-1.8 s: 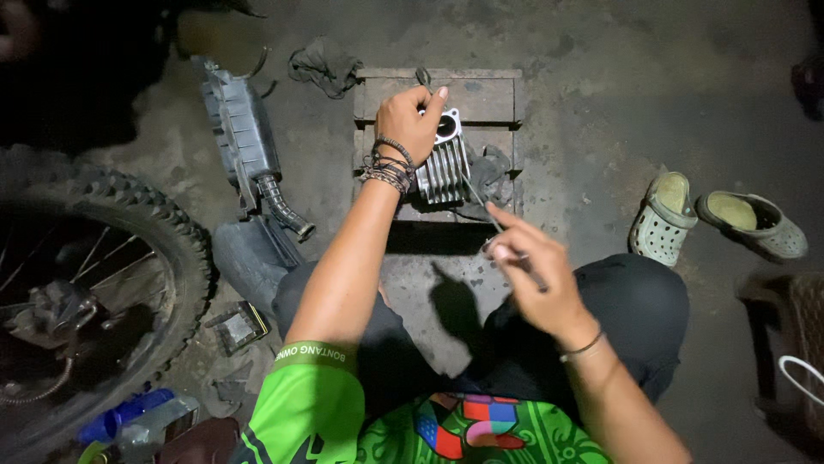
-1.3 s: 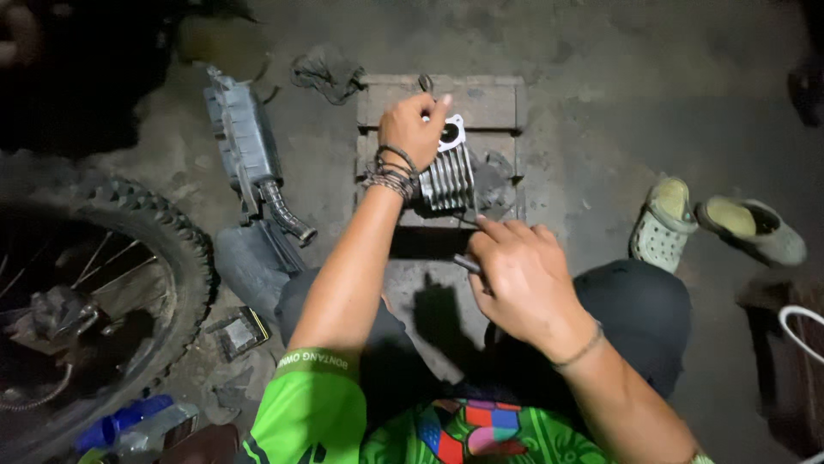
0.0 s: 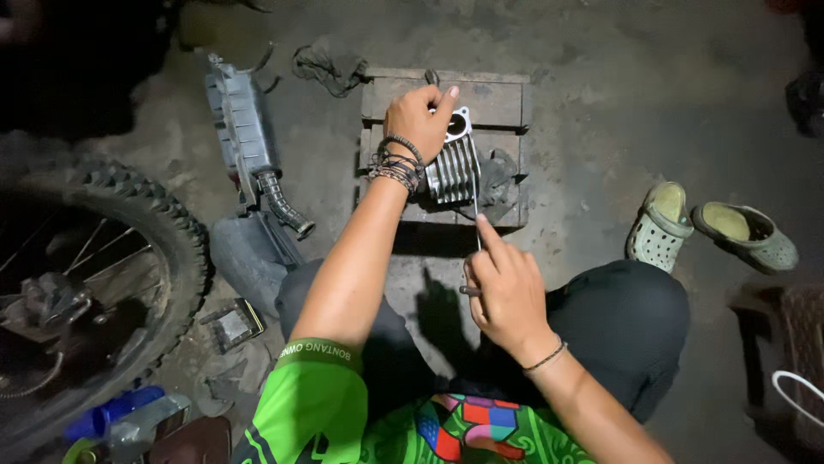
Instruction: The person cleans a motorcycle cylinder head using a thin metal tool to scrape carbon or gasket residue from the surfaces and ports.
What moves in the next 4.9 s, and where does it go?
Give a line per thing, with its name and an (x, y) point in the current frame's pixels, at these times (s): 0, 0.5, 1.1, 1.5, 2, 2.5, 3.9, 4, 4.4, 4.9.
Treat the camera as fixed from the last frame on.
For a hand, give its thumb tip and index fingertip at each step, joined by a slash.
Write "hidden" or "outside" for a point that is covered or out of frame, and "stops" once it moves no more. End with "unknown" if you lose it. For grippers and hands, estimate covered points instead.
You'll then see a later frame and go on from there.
thin metal scraping tool: (478, 224) (476, 215) (496, 229) (481, 227) (490, 229) (479, 229) (495, 229) (502, 238) (484, 218) (469, 206)
right hand: (486, 288)/(481, 279) (472, 266)/(474, 260) (502, 266)/(497, 267) (487, 282)/(484, 275) (496, 263)/(486, 269) (488, 274)/(475, 267) (492, 246)/(475, 249) (499, 256)/(481, 263) (493, 266)/(482, 261) (470, 248)/(471, 236)

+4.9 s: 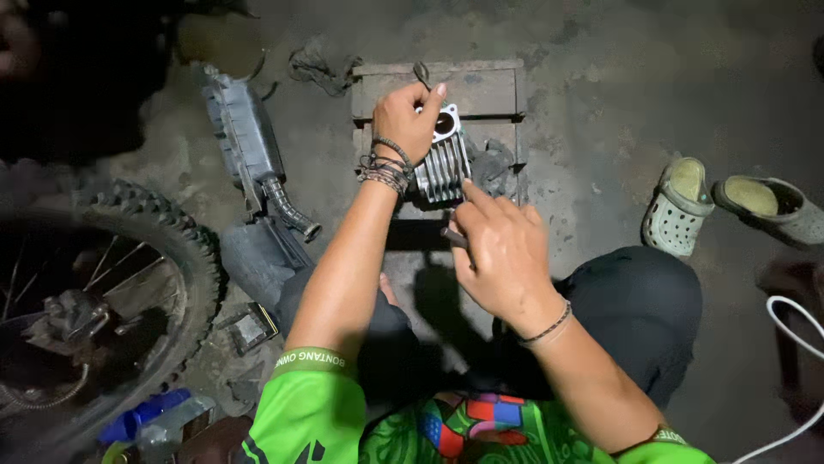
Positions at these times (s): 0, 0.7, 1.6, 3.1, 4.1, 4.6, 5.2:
thin metal scraping tool: (461, 202) (473, 209) (490, 229) (557, 189) (495, 229) (522, 230) (538, 135)
left hand: (440, 85)/(419, 121) (443, 90)/(432, 116) (442, 87)/(434, 113) (441, 85)/(436, 113) (442, 87)/(434, 112) (444, 88)/(434, 110) (447, 90)/(440, 110)
right hand: (464, 245)/(465, 233) (469, 247)/(468, 248) (489, 254)/(482, 263) (552, 203)/(535, 207) (484, 249)/(507, 262) (509, 245)/(515, 257) (514, 167)/(518, 166)

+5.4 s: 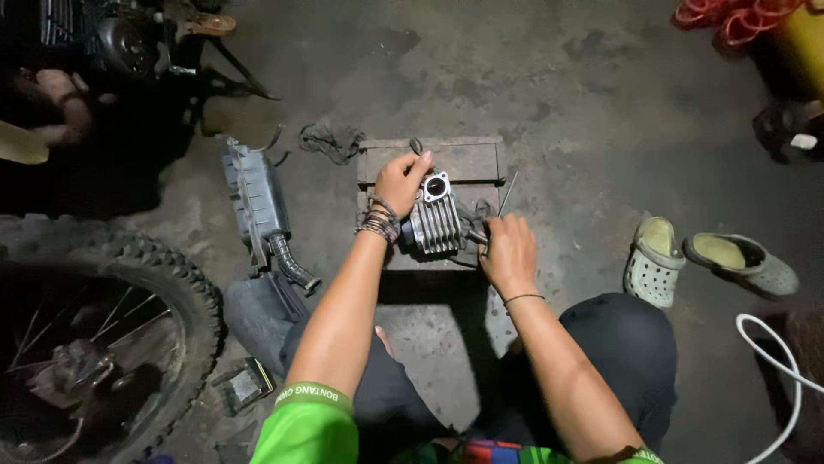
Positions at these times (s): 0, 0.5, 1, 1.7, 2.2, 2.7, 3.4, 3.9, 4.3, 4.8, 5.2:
thin metal scraping tool: (503, 202) (474, 185) (501, 256) (473, 276) (463, 269) (472, 273) (480, 272) (488, 271) (476, 256) (465, 257) (513, 274)
dirty grey rag: (475, 226) (456, 223) (477, 246) (485, 242) stops
right hand: (483, 245)/(489, 227) (455, 217)/(450, 208) (493, 252)/(484, 241) (474, 308)/(462, 283) (463, 306)/(454, 289) (467, 287)/(462, 295) (463, 281)/(464, 282) (477, 285)/(471, 297) (465, 262)/(464, 273) (459, 272)/(458, 280) (502, 284)/(505, 300)

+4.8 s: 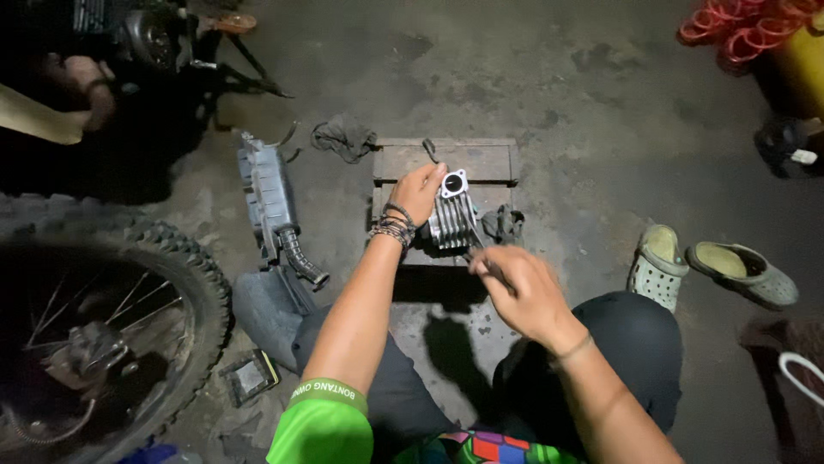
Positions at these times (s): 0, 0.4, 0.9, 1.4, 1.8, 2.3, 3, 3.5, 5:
thin metal scraping tool: (484, 251) (532, 269) (579, 284) (526, 269) (544, 272) (548, 265) (492, 265) (484, 267) (509, 287)
dirty grey rag: (502, 227) (502, 227) (502, 227) (502, 227) (502, 227) (498, 232) (475, 231) (479, 233) (491, 242)
left hand: (444, 167)/(444, 182) (447, 167)/(445, 176) (444, 169)/(444, 177) (481, 207)/(468, 192) (500, 225)/(494, 218) (478, 190)/(486, 187) (441, 175)/(453, 159) (449, 168)/(458, 173) (449, 171)/(457, 172)
right hand: (479, 265)/(477, 274) (521, 278)/(523, 294) (584, 279)/(561, 282) (558, 281)/(537, 276) (575, 285)/(552, 278) (580, 290)/(549, 283) (495, 278)/(475, 273) (486, 293)/(470, 285) (502, 290)/(502, 308)

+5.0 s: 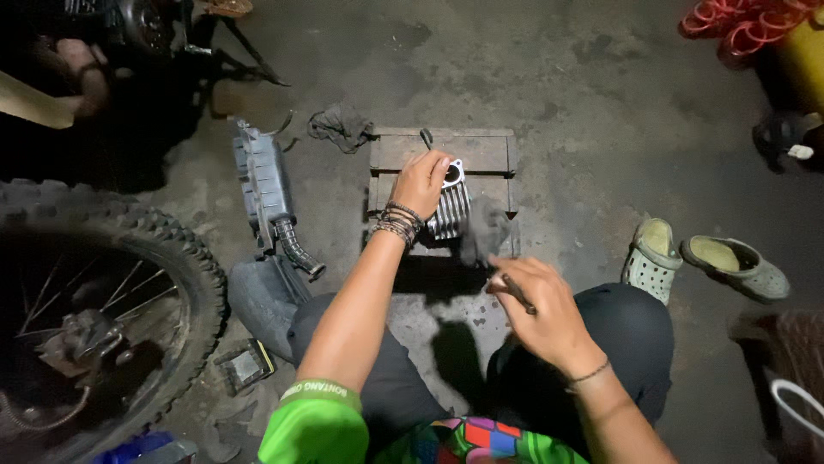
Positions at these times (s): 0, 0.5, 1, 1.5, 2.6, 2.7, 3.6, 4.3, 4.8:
thin metal scraping tool: (502, 275) (516, 280) (469, 252) (470, 247) (511, 290) (511, 293) (463, 242) (461, 254) (470, 217)
dirty grey rag: (484, 229) (483, 234) (459, 222) (456, 222) (476, 249) (476, 243) (467, 219) (469, 221) (442, 213)
left hand: (445, 159)/(452, 160) (438, 166)/(433, 157) (441, 159)/(438, 173) (438, 158)/(435, 173) (435, 159)/(431, 178) (436, 159)/(431, 180) (439, 158)/(435, 176) stops
right hand: (495, 278)/(495, 296) (532, 293)/(510, 300) (467, 265)/(452, 260) (466, 254)/(456, 270) (521, 291)/(510, 315) (525, 302)/(507, 321) (460, 258)/(459, 271) (451, 262)/(452, 278) (456, 218)/(463, 238)

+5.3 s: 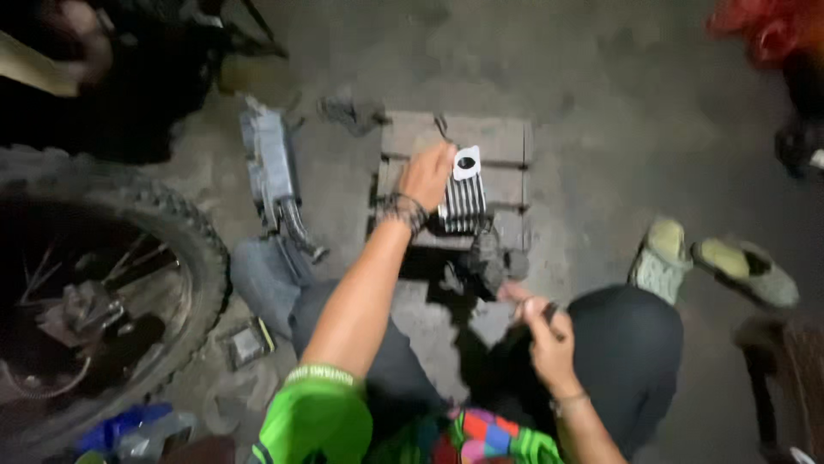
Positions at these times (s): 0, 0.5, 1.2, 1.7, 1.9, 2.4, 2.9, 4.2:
thin metal scraping tool: (525, 303) (496, 286) (456, 298) (462, 292) (510, 269) (533, 242) (554, 238) (494, 235)
dirty grey rag: (487, 260) (469, 297) (469, 296) (430, 300) (462, 295) (479, 258) (482, 248) (458, 222)
left hand: (452, 148)/(446, 169) (455, 149)/(454, 159) (452, 144)/(447, 165) (458, 154)/(444, 132) (450, 175)/(449, 163) (471, 253)/(467, 242) (447, 226)/(441, 222) (443, 187)/(442, 186)
right hand: (530, 304)/(518, 325) (511, 297)/(497, 320) (443, 316)/(447, 309) (462, 303)/(463, 301) (499, 280)/(484, 285) (515, 259)/(496, 250) (544, 239)/(527, 232) (493, 263)/(483, 266)

